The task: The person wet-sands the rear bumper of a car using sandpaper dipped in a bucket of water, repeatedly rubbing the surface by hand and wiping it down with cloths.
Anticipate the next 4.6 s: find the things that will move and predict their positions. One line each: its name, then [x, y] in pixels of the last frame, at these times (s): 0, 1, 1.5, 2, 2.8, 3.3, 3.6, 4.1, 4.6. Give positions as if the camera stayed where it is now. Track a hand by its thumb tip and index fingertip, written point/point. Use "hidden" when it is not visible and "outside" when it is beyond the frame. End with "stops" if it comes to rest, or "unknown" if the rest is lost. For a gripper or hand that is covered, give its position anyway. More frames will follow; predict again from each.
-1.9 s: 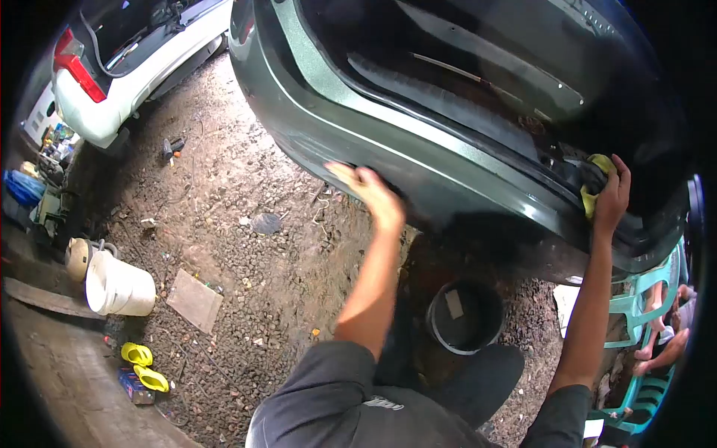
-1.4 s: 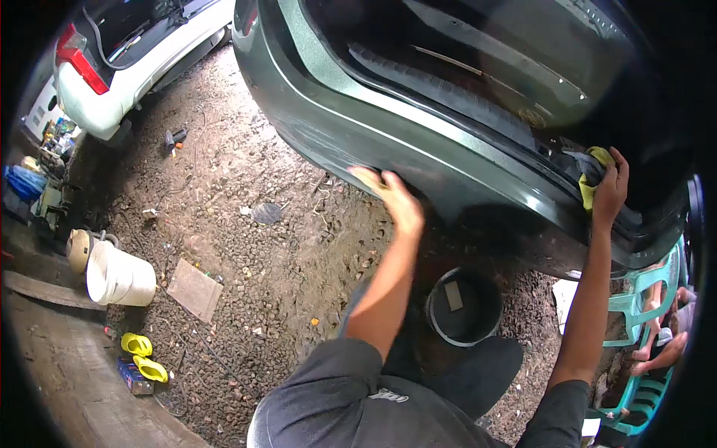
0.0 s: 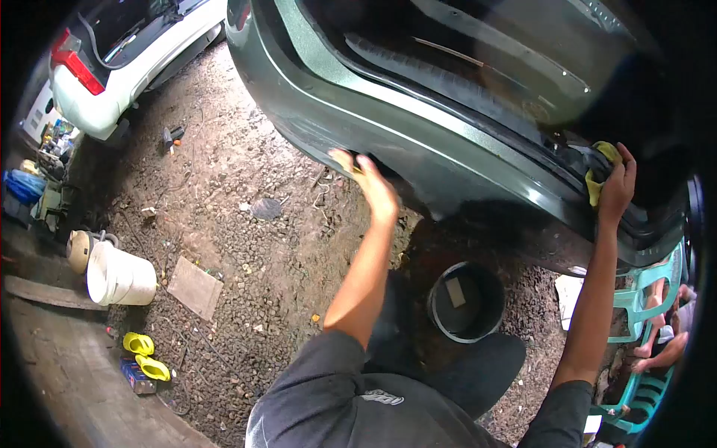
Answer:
yellow and grey cloth: [594, 168] [596, 168] [612, 242] [474, 296] [469, 297] [481, 314] [502, 305] [463, 307] [468, 305]
dark sandpaper with yellow pad: [351, 161] [335, 150] [482, 292] hidden hidden hidden hidden hidden hidden
left hand: [355, 153]/[327, 149] [334, 143]/[319, 142] [480, 301]/[476, 287] [461, 291]/[459, 287] [462, 295]/[460, 311] [459, 289]/[453, 297] [461, 292]/[453, 292] [462, 287]/[462, 305] [463, 290]/[467, 302]
right hand: [621, 161]/[618, 144] [621, 158]/[618, 143] [637, 249]/[644, 235] [489, 283]/[487, 277] [476, 301]/[479, 300] [493, 314]/[496, 312] [510, 308]/[513, 304] [445, 332]/[444, 326] [480, 285]/[478, 285]

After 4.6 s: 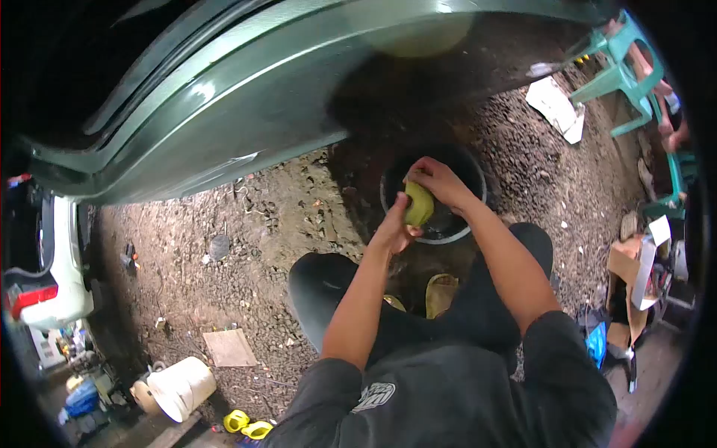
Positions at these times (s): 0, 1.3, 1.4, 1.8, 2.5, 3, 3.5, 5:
yellow and grey cloth: [418, 204] [422, 199] [424, 197] [395, 200] [418, 222] [402, 211] [370, 195] [338, 225]
left hand: [400, 192]/[419, 199] [434, 213]/[411, 192] [434, 215]/[411, 187] [416, 208]/[405, 206] [433, 240]/[438, 227] [411, 211]/[398, 206] [380, 216]/[352, 196] [292, 213]/[326, 189]
right hand: [413, 174]/[412, 174] [418, 171]/[420, 170] [416, 167]/[421, 168] [397, 189]/[400, 176] [393, 211]/[409, 199] [386, 182]/[394, 181] [378, 185]/[369, 176] [383, 268]/[382, 260]

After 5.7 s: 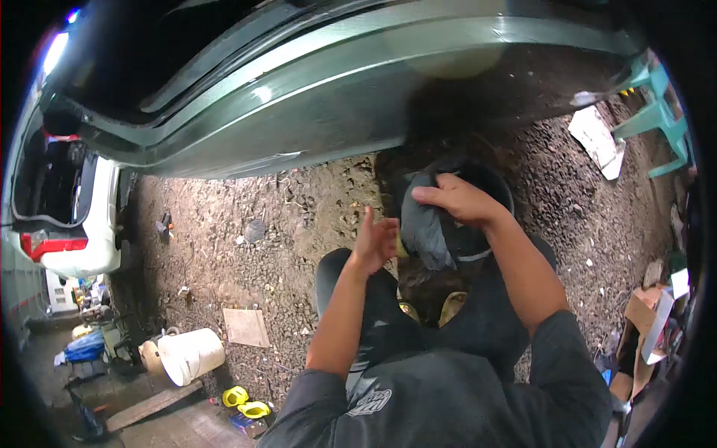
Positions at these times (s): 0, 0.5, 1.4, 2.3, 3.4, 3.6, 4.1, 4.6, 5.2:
yellow and grey cloth: [426, 224] [415, 200] [411, 239] [278, 257] [157, 174] [180, 170] [173, 174] [196, 172] [205, 177]
left hand: [366, 207]/[403, 217] [365, 213]/[368, 202] [356, 248]/[350, 237] [293, 242]/[274, 215] [142, 180]/[151, 167] [168, 174]/[165, 181] [155, 181]/[161, 174] [177, 182]/[184, 174] [193, 184]/[191, 182]
right hand: [412, 195]/[418, 205] [459, 202]/[440, 195] [475, 238]/[477, 222] [206, 127]/[191, 82] [228, 46]/[193, 12] unknown

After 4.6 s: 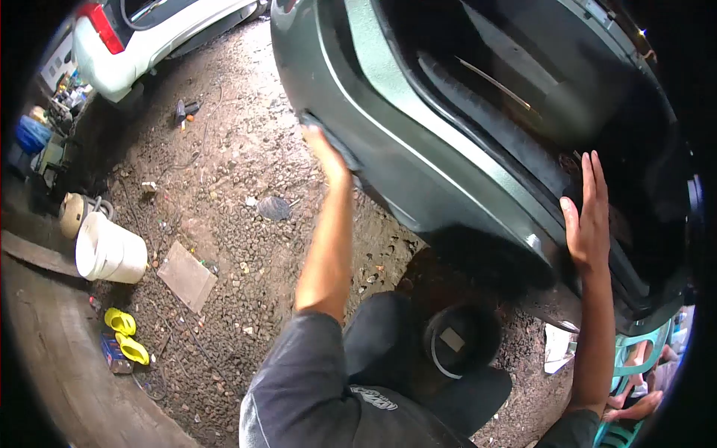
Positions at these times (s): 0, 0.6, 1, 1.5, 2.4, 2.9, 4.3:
yellow and grey cloth: [332, 140] [338, 156] [317, 143] [475, 276] [469, 254] [443, 249] [516, 341]
left hand: [312, 129]/[312, 123] [324, 149]/[313, 139] [304, 135]/[312, 125] [473, 276]/[461, 271] [475, 248]/[432, 229] [441, 246]/[412, 230] [441, 340]/[441, 332]
right hand: [570, 198]/[588, 156] [567, 197]/[584, 156] [567, 196]/[584, 157] [577, 203]/[606, 168] [601, 196]/[609, 167] [590, 195]/[606, 166] [521, 342]/[531, 330]

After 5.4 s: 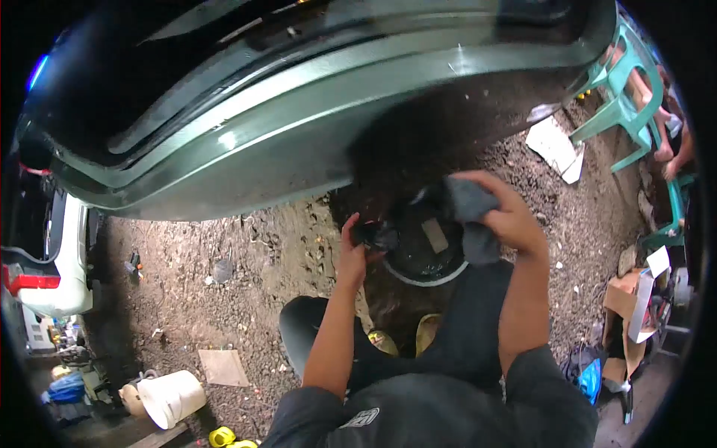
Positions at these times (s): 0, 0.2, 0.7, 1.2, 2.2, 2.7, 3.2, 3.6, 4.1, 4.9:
yellow and grey cloth: [473, 213] [493, 65] [375, 2] [387, 18] [381, 1] outside stops
dark sandpaper with yellow pad: [375, 236] [371, 250] [341, 236] [342, 232] [358, 237] [224, 229] [200, 223] [199, 223] [197, 226] [207, 223]
left hand: [366, 247]/[361, 217] [357, 248]/[350, 230] [341, 241]/[344, 235] [348, 229]/[352, 225] [350, 234]/[356, 225] [232, 220]/[213, 234] [195, 221]/[195, 222] [192, 220]/[192, 221] [195, 224]/[194, 220] [203, 226]/[198, 224]
right hand: [477, 212]/[457, 175] [486, 47]/[474, 12] outside outside outside stops

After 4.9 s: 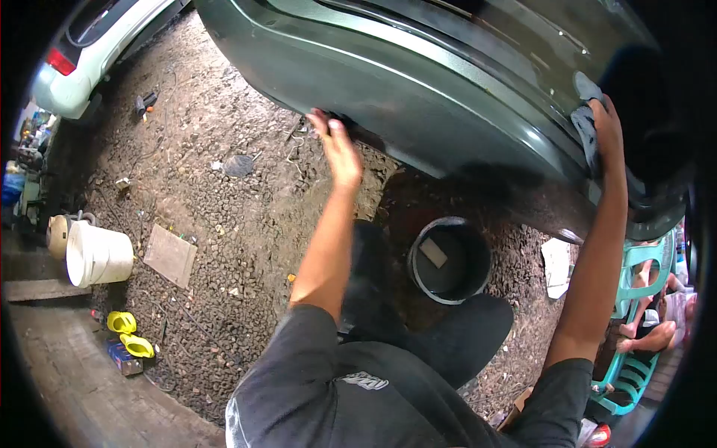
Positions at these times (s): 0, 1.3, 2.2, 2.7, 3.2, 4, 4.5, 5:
yellow and grey cloth: [586, 118] [586, 119] [586, 118] [586, 119] [586, 121] [585, 122] [607, 133] [392, 202]
dark sandpaper with yellow pad: [332, 121] [376, 144] [359, 138] [313, 115] [336, 127] [402, 164] hidden hidden
left hand: [335, 120]/[312, 112] [379, 140]/[350, 127] [370, 138]/[343, 124] [327, 120]/[310, 109] [348, 127]/[325, 115] [418, 170]/[389, 147] [467, 266]/[448, 224] [373, 191]/[384, 168]
right hand: [594, 99]/[588, 97] [595, 101]/[589, 98] [594, 101]/[589, 94] [594, 99]/[590, 91] [594, 100]/[591, 91] [594, 100]/[593, 94] [625, 120]/[627, 106] [608, 154]/[588, 112]

